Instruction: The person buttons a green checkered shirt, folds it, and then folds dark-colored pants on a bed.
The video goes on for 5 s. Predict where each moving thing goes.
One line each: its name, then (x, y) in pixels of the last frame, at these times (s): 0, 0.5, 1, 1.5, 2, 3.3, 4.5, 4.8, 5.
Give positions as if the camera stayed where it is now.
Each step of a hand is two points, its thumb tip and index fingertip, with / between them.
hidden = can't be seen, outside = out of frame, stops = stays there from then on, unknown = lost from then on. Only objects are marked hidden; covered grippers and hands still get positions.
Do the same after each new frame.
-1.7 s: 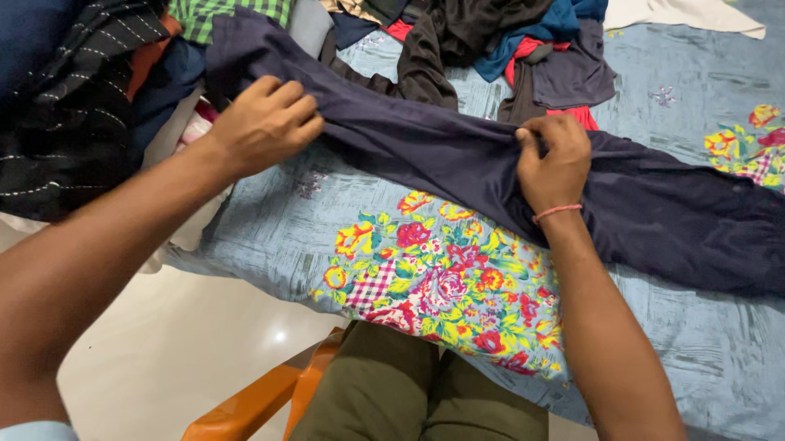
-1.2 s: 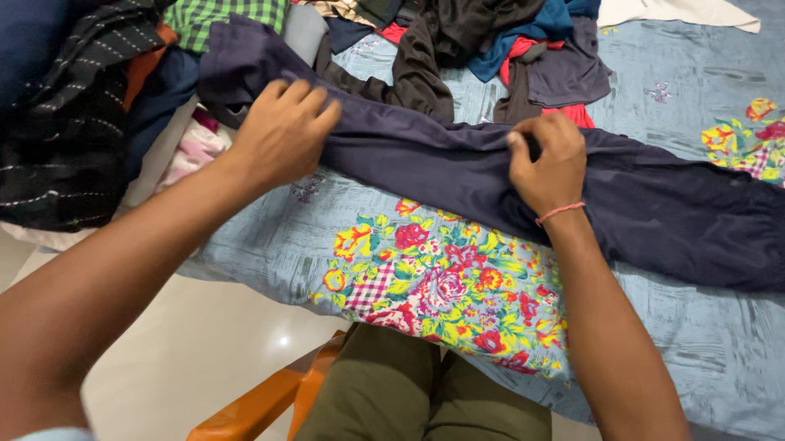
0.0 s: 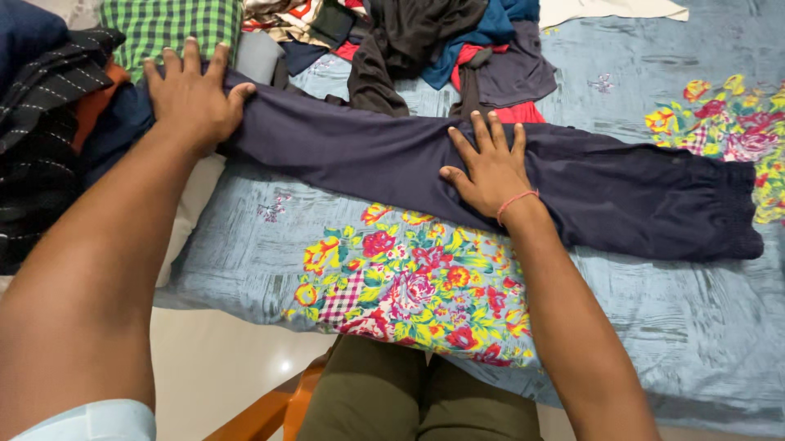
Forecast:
dark navy pants: (435, 162) (433, 162) (421, 163) (430, 164) (427, 164) (434, 167) (452, 170) stops
left hand: (249, 86)/(221, 43) (484, 185)/(485, 129) (534, 197)/(530, 147) (544, 251)/(565, 224) (553, 239)/(578, 199) (543, 213)/(551, 176) (535, 230)/(556, 198) (539, 228)/(561, 189) (545, 205)/(548, 166)
right hand: (443, 172)/(454, 130) (481, 156)/(490, 117) (739, 191)/outside (720, 194)/(771, 181) (721, 190)/(745, 196) (767, 175)/(767, 156) outside outside outside

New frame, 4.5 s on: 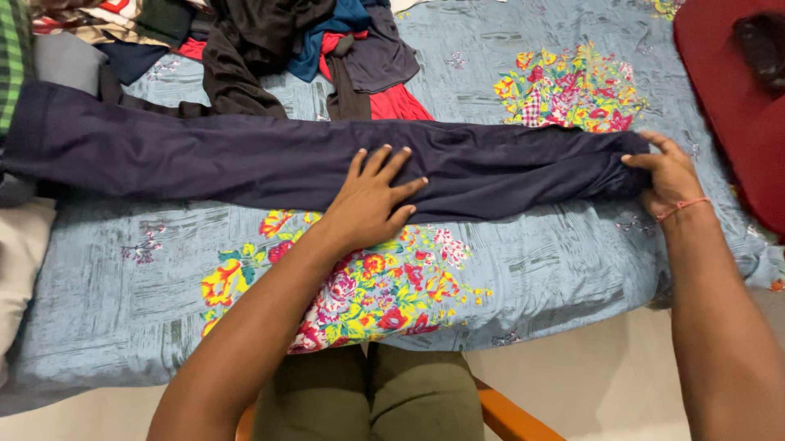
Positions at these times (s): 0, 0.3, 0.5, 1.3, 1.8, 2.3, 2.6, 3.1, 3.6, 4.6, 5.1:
dark navy pants: (325, 165) (327, 165) (322, 162) (284, 153) (289, 155) (280, 155) (288, 154) (351, 158) (375, 168) (306, 147) (327, 156)
left hand: (412, 212)/(424, 181) (414, 210)/(427, 171) (417, 188)/(413, 152) (434, 195)/(432, 139) (421, 212)/(437, 197) (426, 186)/(431, 146) (421, 189)/(426, 148) (436, 208)/(446, 166) (364, 112)/(356, 82) (373, 135)/(346, 89) (205, 126)/(159, 114)
right hand: (627, 160)/(635, 130) (635, 150)/(649, 115) (635, 129)/(666, 81) (502, 137)/(499, 118) (487, 130)/(481, 116) (507, 145)/(509, 165) (500, 130)/(494, 144) (561, 146)/(565, 133) (475, 104)/(487, 66) (384, 156)/(385, 112) (376, 158)/(380, 116)

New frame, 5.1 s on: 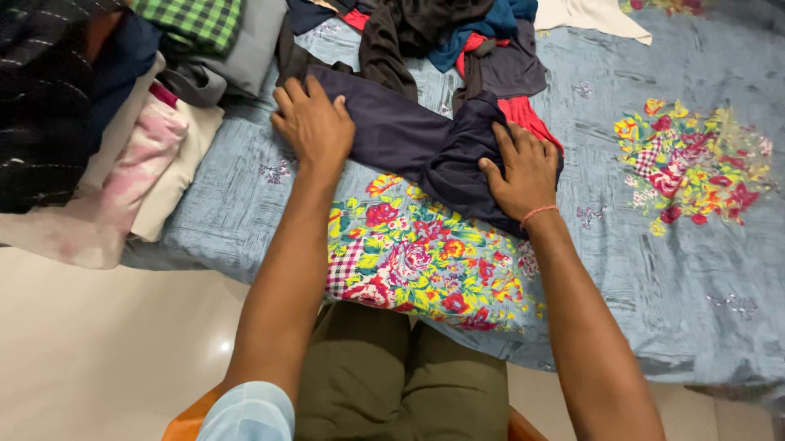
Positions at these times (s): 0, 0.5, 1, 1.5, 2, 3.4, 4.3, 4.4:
dark navy pants: (435, 149) (434, 148) (436, 150) (437, 153) (444, 153) (463, 170) (468, 164) (469, 166)
left hand: (341, 99)/(309, 81) (334, 97)/(299, 78) (335, 131)/(292, 125) (328, 117)/(312, 113) (323, 84)/(303, 80) (386, 153)/(380, 117) (377, 144)/(372, 129) (374, 142)/(369, 124)
right hand: (480, 162)/(496, 124) (484, 165)/(500, 128) (485, 164)/(501, 127) (485, 164)/(502, 130) (486, 167)/(504, 132) (452, 121)/(455, 97) (418, 104)/(413, 77) (421, 102)/(418, 67)

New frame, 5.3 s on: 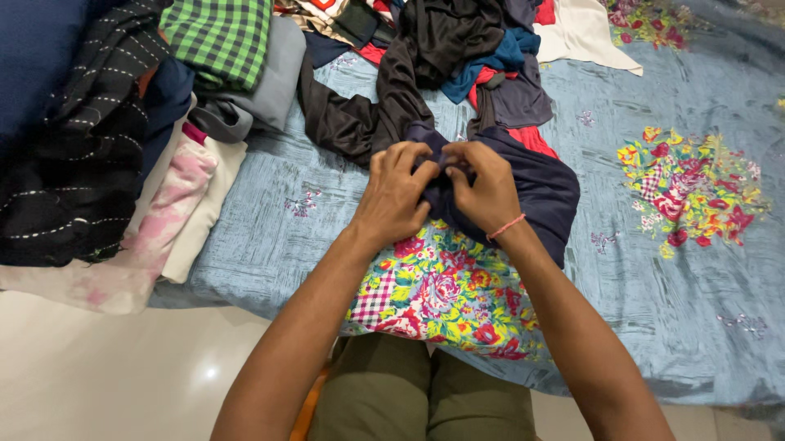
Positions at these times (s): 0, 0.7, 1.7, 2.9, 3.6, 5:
dark navy pants: (515, 190) (504, 181) (496, 190) (513, 187) (522, 195) outside
left hand: (425, 201)/(436, 169) (415, 195)/(422, 178) (420, 174)/(401, 130) (514, 235)/(529, 217) (512, 210)/(483, 155) (436, 170)/(424, 156)
right hand: (452, 170)/(448, 150) (434, 215)/(432, 192) (429, 155)/(415, 144) (546, 178)/(535, 172) (511, 181)/(534, 118) (224, 6)/outside

